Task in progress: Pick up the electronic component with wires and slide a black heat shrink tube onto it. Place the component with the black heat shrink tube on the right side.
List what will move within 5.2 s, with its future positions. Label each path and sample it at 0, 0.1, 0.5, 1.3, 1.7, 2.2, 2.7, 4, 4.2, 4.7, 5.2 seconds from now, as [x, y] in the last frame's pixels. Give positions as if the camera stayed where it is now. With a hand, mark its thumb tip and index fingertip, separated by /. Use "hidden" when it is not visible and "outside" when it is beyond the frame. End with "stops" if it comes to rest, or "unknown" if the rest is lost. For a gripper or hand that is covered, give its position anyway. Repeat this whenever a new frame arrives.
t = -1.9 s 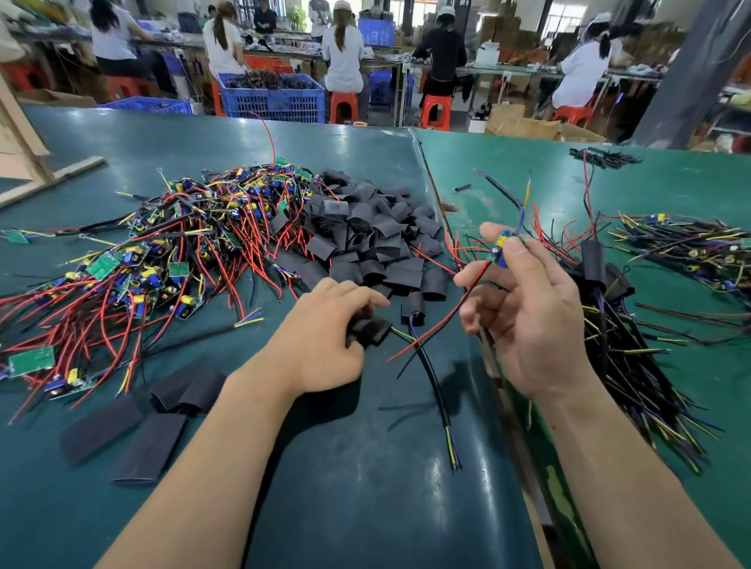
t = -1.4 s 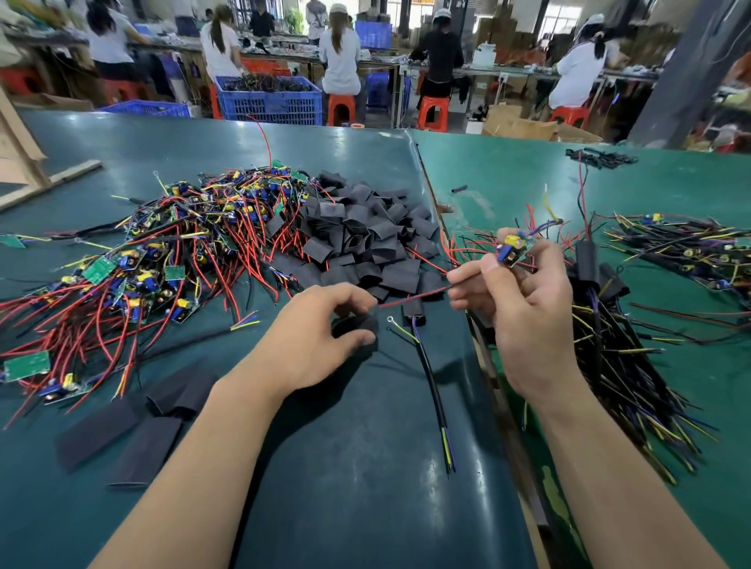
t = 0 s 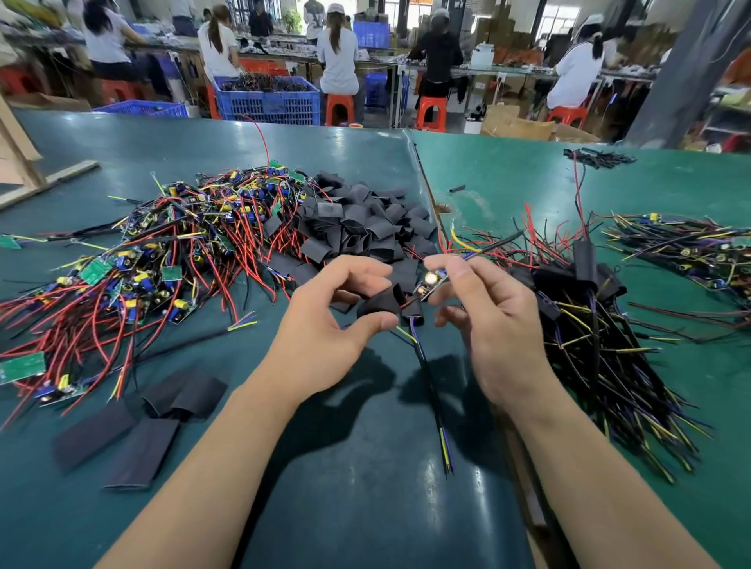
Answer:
small circuit board with wires: [431, 282] [432, 282] [419, 289] [407, 295] [410, 299] [403, 307] [405, 286] [500, 237] [562, 257] [564, 264] [564, 264]
black heat shrink tube: [379, 305] [384, 303] [390, 302] [387, 304] [390, 306] [391, 312] [399, 287] [496, 234] [561, 254] [562, 263] [562, 263]
left hand: [394, 314]/[390, 270] [396, 316]/[391, 267] [397, 317]/[392, 267] [404, 314]/[395, 269] [411, 314]/[397, 268] [418, 318]/[403, 276] [403, 314]/[391, 269] [386, 281]/[369, 256] [383, 283]/[379, 269] [360, 285]/[364, 280] [323, 294]/[325, 289]
right hand: [450, 264]/[429, 264] [447, 268]/[435, 262] [445, 278]/[435, 273] [414, 289]/[419, 289] [418, 290]/[420, 289] [418, 294]/[409, 301] [432, 282]/[434, 276] [485, 242]/[471, 273] [561, 260]/[533, 262] [501, 248]/[469, 285] [397, 312]/[413, 348]

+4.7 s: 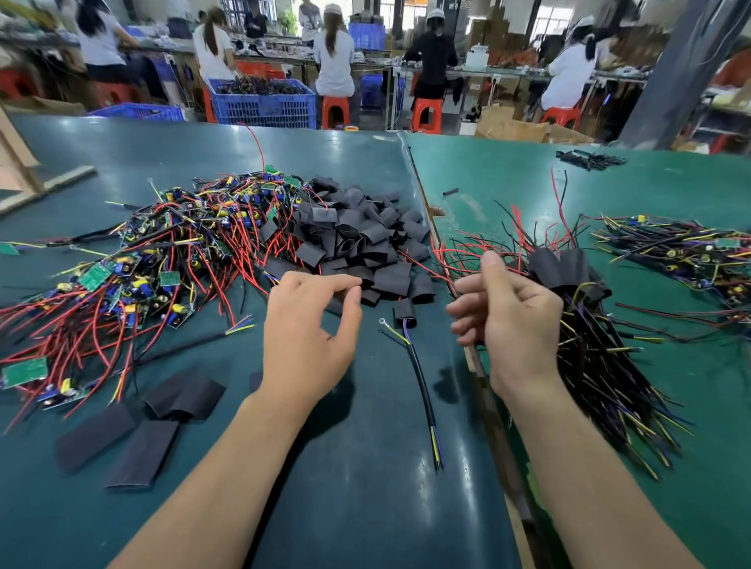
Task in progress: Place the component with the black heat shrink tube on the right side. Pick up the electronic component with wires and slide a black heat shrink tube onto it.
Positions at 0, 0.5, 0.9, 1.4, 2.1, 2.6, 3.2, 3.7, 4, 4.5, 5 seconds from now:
small circuit board with wires: hidden hidden hidden hidden [346, 355] [379, 369] [350, 322] [374, 304] [393, 321] [424, 304] [427, 302]
small circuit board with wires: hidden hidden hidden hidden [322, 338] [360, 332] [329, 305] [356, 344] [350, 350] [269, 295] [311, 336]
left hand: [354, 289]/[357, 284] [318, 298]/[320, 293] [303, 283]/[302, 289] [208, 289]/[189, 293] [364, 334]/[361, 344] [328, 296]/[356, 350] [338, 307]/[331, 301] [369, 303]/[385, 289] [360, 320]/[372, 305] [275, 275]/[270, 245] [306, 311]/[302, 280]
right hand: [489, 253]/[458, 288] [389, 315]/[406, 350] [384, 322]/[417, 357] [383, 326]/[420, 358] [368, 344]/[377, 290] [412, 313]/[404, 312] [410, 311]/[406, 339] [372, 330]/[388, 288] [377, 328]/[393, 303] [409, 308]/[412, 288] [416, 306]/[419, 284]

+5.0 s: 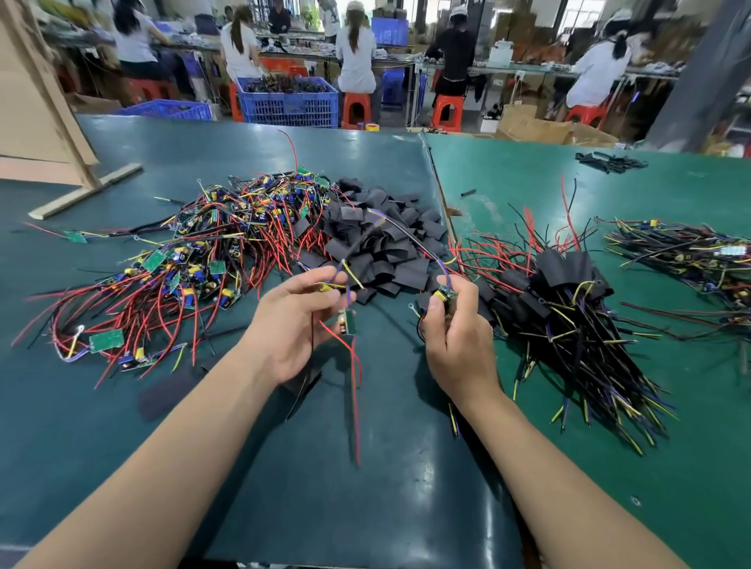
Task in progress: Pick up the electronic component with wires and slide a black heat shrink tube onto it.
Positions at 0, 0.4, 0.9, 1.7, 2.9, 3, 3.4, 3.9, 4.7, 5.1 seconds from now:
small circuit board with wires: [444, 294] [443, 296] [443, 295] [438, 297] [499, 292] [494, 294] [477, 302] [499, 294] [492, 301] [485, 305]
black heat shrink tube: hidden hidden hidden hidden [336, 341] [333, 339] [340, 331] [359, 312] [360, 322] [356, 329]
small circuit board with wires: [345, 319] [359, 326] [249, 269] [224, 307] stops
left hand: [338, 299]/[336, 272] [370, 323]/[367, 286] [246, 249]/[261, 227] [349, 315]/[370, 286] [360, 341]/[358, 321] [350, 338]/[356, 320] [348, 337]/[360, 310] [361, 323]/[354, 292] [363, 336]/[364, 300] [363, 340]/[364, 302]
right hand: [434, 298]/[438, 279] [435, 297]/[440, 278] [434, 297]/[440, 278] [426, 300]/[433, 282] [474, 284]/[488, 276] [466, 288]/[484, 274] [444, 302]/[452, 285] [467, 294]/[475, 276] [461, 297]/[470, 290] [452, 302]/[462, 294]

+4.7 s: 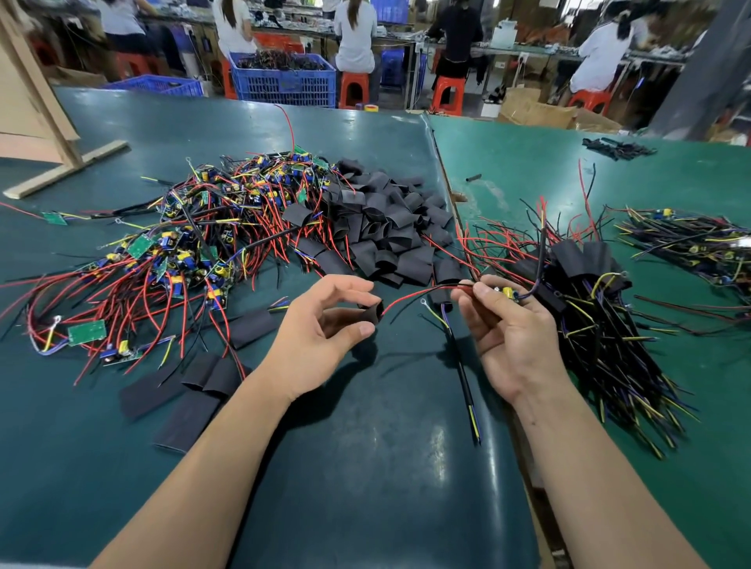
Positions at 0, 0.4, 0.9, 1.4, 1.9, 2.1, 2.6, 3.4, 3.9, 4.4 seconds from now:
small circuit board with wires: [506, 293] [498, 297] [497, 302] [495, 298] [493, 299] [490, 304] [482, 297] [440, 313] [444, 313] [427, 311]
black heat shrink tube: [364, 314] [359, 321] [367, 318] [369, 320] [368, 320] [366, 320] [387, 327] [363, 335] [349, 336] [363, 324]
left hand: [366, 329]/[368, 291] [366, 333]/[369, 293] [366, 335]/[367, 292] [375, 335]/[372, 293] [373, 332]/[370, 292] [371, 330]/[364, 289] [375, 330]/[373, 295] [384, 342]/[382, 302] [382, 350]/[377, 316] [380, 342]/[382, 295]
right hand: [472, 288]/[482, 281] [462, 293]/[474, 286] [464, 297]/[475, 293] [470, 294]/[479, 289] [475, 296]/[483, 290] [465, 301]/[476, 296] [452, 286]/[454, 287] [407, 320]/[415, 306] [414, 319]/[417, 306] [425, 310]/[418, 294]

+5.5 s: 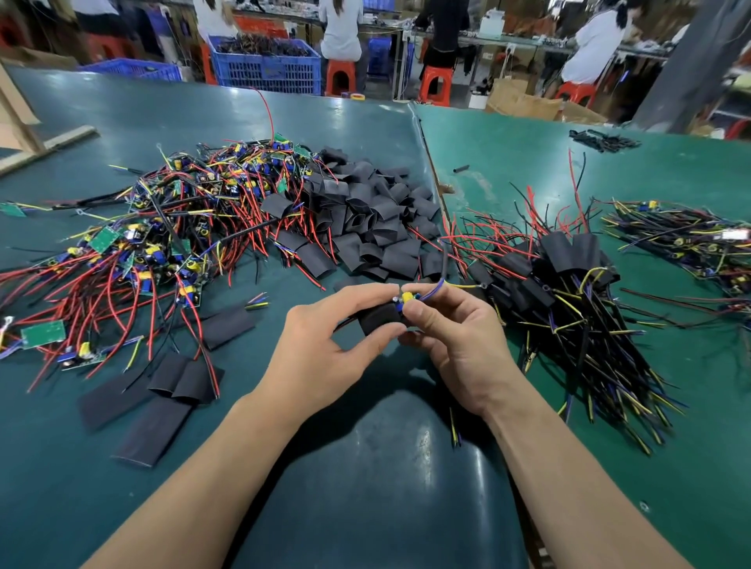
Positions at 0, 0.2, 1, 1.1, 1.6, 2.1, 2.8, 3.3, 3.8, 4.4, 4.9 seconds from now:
small circuit board with wires: [406, 303] [403, 306] [405, 304] [408, 303] [404, 302] [406, 307] [411, 299] [408, 305] [412, 314] [407, 318] [410, 322]
black heat shrink tube: [379, 318] [375, 318] [380, 312] [382, 312] [382, 308] [381, 311] [399, 310] [396, 316] [404, 320] [402, 323] [406, 326]
left hand: [398, 326]/[399, 284] [395, 326]/[394, 289] [384, 331]/[372, 294] [383, 328]/[374, 293] [379, 319]/[374, 295] [389, 331]/[386, 284] [400, 328]/[391, 288] [396, 332]/[397, 303] [400, 319]/[408, 281] [403, 321]/[405, 287] [409, 331]/[409, 299]
right hand: [406, 311]/[403, 293] [405, 319]/[400, 300] [407, 314]/[404, 298] [407, 314]/[404, 298] [406, 309]/[397, 302] [406, 319]/[401, 301] [424, 298]/[408, 299] [423, 309]/[402, 302] [441, 302]/[397, 308] [420, 304]/[417, 307] [437, 287]/[410, 303]

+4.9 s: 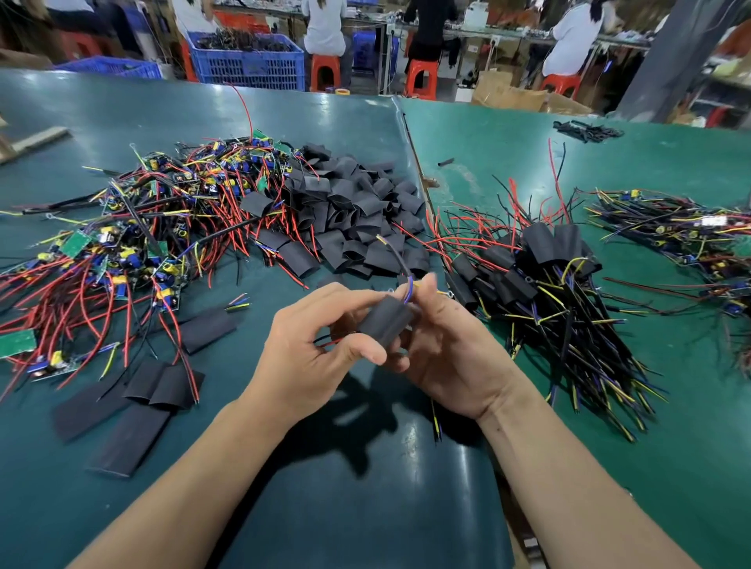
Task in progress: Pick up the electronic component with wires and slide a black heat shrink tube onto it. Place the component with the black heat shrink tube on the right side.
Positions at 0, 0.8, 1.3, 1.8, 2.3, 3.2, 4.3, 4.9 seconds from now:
small circuit board with wires: [388, 319] [391, 308] [387, 317] [571, 208] [571, 233] stops
black heat shrink tube: [385, 323] [383, 309] [382, 319] [571, 206] [571, 232] stops
small circuit board with wires: [164, 298] [164, 298] [164, 298] [164, 298] [164, 298] [164, 298] [166, 225] [394, 316]
left hand: [387, 328]/[390, 295] [376, 318]/[377, 290] [358, 309]/[363, 296] [337, 290]/[342, 272] [330, 290]/[339, 278] [328, 290]/[326, 279] [170, 193]/[133, 183] [397, 324]/[400, 259]
right hand: [416, 283]/[389, 300] [396, 292]/[398, 283] [394, 299]/[398, 310] [568, 214]/[543, 223] [545, 227]/[538, 230] [387, 286]/[392, 305] [396, 287]/[397, 312] [395, 273]/[374, 275]

